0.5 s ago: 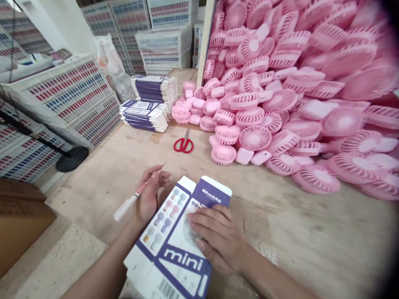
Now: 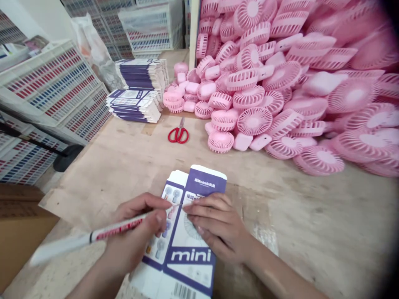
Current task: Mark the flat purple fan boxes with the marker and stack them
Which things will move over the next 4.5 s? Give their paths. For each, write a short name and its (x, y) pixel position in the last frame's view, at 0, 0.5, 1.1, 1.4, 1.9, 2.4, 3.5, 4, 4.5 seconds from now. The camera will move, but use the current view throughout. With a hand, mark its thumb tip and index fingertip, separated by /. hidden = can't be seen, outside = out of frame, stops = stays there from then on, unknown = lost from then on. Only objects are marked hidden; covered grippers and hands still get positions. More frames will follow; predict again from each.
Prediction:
white marker with red label: (106, 233) (89, 261) (102, 272) (107, 272) (133, 224) (102, 225) (148, 220) (78, 240) (130, 197)
flat purple fan box: (182, 231) (190, 236) (190, 236) (190, 236) (190, 236) (212, 252) (222, 271) stops
flat purple fan box: hidden hidden hidden hidden hidden (177, 227) (198, 242) (188, 235) (188, 235)
left hand: (159, 205)/(163, 205) (161, 228)/(159, 231) (159, 225)/(156, 230) (160, 225)/(157, 230) (167, 271)/(166, 209) (172, 244)/(170, 225) (186, 275)/(181, 212) (160, 216)/(158, 218) (160, 221)/(161, 196)
right hand: (200, 228)/(187, 222) (205, 234)/(191, 226) (206, 235)/(192, 228) (205, 234)/(192, 228) (216, 241)/(203, 234) (201, 242)/(188, 227) (214, 250)/(199, 235) stops

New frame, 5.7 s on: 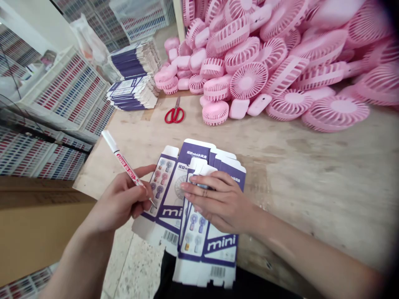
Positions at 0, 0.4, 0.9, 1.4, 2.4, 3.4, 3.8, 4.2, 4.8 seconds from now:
white marker with red label: (128, 169) (81, 188) (81, 196) (127, 182) (115, 167) (126, 176) (131, 179) (84, 198) (120, 179)
flat purple fan box: hidden hidden hidden hidden hidden (169, 192) (180, 201) (176, 205) (176, 205)
left hand: (149, 189)/(155, 170) (151, 186)/(150, 183) (147, 186)/(146, 186) (151, 208)/(164, 176) (149, 194)/(158, 173) unknown
right hand: (197, 208)/(184, 199) (198, 211)/(183, 203) (198, 210)/(183, 204) (200, 212)/(185, 206) (201, 210)/(188, 206) (201, 208)/(187, 205) (201, 207)/(189, 204) stops

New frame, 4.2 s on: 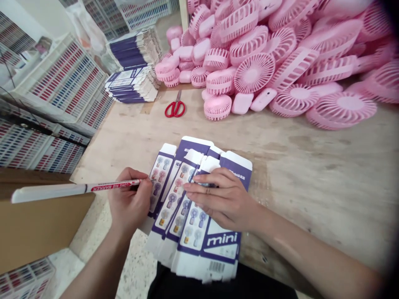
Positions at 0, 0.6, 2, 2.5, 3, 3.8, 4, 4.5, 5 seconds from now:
white marker with red label: (81, 189) (118, 170) (144, 179) (95, 182) (115, 170) (88, 166) (116, 166) (84, 183) (114, 161)
flat purple fan box: hidden hidden hidden (166, 183) (165, 190) (178, 199) stops
left hand: (149, 182)/(148, 182) (147, 196)/(154, 163) (157, 206)/(171, 179) (150, 181)/(149, 183) (147, 199)/(158, 171) (142, 179)/(145, 171) (143, 187)/(152, 166) (145, 180)/(144, 179) (145, 182)/(151, 168)

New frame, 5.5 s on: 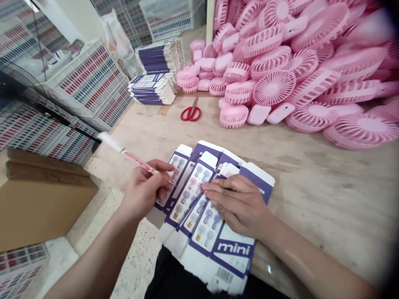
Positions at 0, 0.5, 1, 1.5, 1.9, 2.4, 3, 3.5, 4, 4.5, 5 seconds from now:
white marker with red label: (134, 159) (118, 174) (143, 163) (157, 172) (114, 172) (137, 159) (114, 171) (138, 157) (115, 168) (137, 155) (112, 172)
left hand: (169, 181)/(173, 174) (164, 177)/(163, 177) (165, 185)/(171, 163) (171, 192)/(181, 173) (165, 178)/(163, 178) (158, 183)/(168, 164) (165, 177)/(164, 178) (163, 183)/(171, 163) (163, 177)/(163, 177) (161, 183)/(171, 164) (164, 177)/(163, 176)

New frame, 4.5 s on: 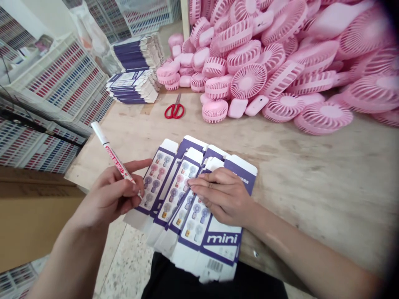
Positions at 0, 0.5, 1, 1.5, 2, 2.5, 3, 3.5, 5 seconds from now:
white marker with red label: (115, 159) (90, 181) (127, 162) (86, 179) (128, 162) (94, 171) (110, 159) (110, 163) (100, 184)
left hand: (144, 187)/(155, 165) (149, 179)/(148, 179) (145, 182)/(153, 166) (146, 179)/(146, 177) (147, 183)/(154, 168) (147, 178)/(146, 176) (146, 179)/(150, 168) (151, 188)/(157, 179) (150, 181)/(149, 181)

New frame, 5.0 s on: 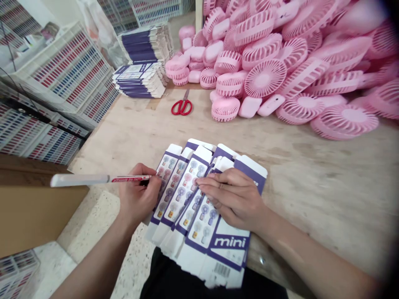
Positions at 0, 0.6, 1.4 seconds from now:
white marker with red label: (103, 179) (148, 178) (96, 185)
flat purple fan box: (223, 222) (230, 223) (250, 225)
left hand: (154, 178)/(153, 178) (158, 209)/(177, 181) (152, 179)/(150, 180)
right hand: (212, 194)/(198, 190) (214, 191)/(201, 188) (191, 183)/(183, 185)

